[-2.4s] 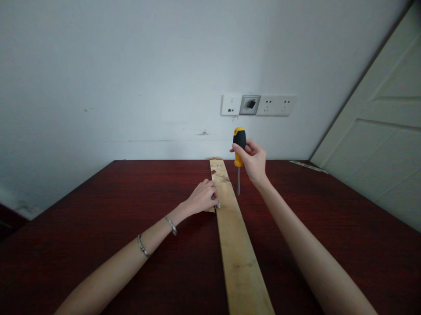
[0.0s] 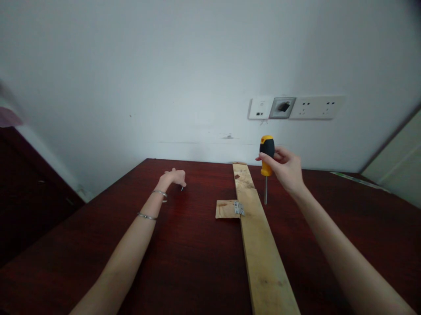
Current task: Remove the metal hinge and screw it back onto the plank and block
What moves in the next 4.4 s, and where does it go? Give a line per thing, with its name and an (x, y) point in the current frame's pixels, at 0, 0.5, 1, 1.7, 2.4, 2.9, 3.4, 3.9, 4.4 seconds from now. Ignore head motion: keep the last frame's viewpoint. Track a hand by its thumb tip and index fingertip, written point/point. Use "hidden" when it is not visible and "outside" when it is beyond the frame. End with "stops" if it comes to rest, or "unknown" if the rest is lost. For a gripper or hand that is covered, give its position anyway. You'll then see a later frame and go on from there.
yellow and black screwdriver: (266, 163) (266, 163) (266, 163) (268, 171) (261, 175) (259, 176) (257, 176) (256, 177) (252, 178)
small metal screw: (197, 192) (183, 190) stops
right hand: (259, 154)/(263, 153) (259, 154)/(262, 153) (260, 154)/(263, 153) (263, 164)/(267, 160) (255, 169)/(262, 164) (253, 172)/(259, 165) (251, 173)/(257, 167) (250, 174)/(256, 166) (245, 178)/(248, 168)

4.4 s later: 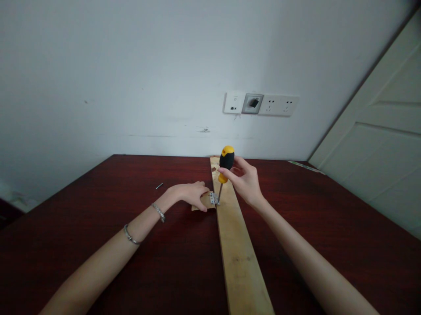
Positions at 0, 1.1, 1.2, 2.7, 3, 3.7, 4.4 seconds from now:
right hand: (219, 170)/(222, 160) (222, 167)/(228, 150) (223, 167)/(232, 143) (224, 167)/(230, 142) (223, 167)/(230, 143) (221, 160)/(226, 150) (227, 158)/(221, 145)

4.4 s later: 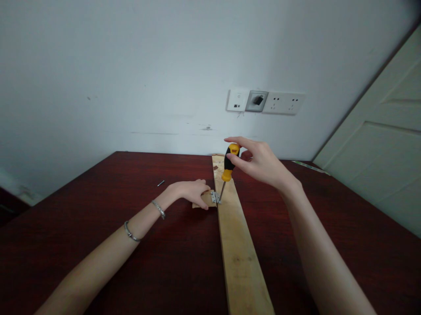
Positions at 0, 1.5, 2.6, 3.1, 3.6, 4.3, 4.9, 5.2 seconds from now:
right hand: (229, 156)/(223, 142) (225, 165)/(219, 151) (221, 163)/(217, 150) (223, 162)/(220, 146) (224, 161)/(220, 149) (224, 163)/(217, 147) stops

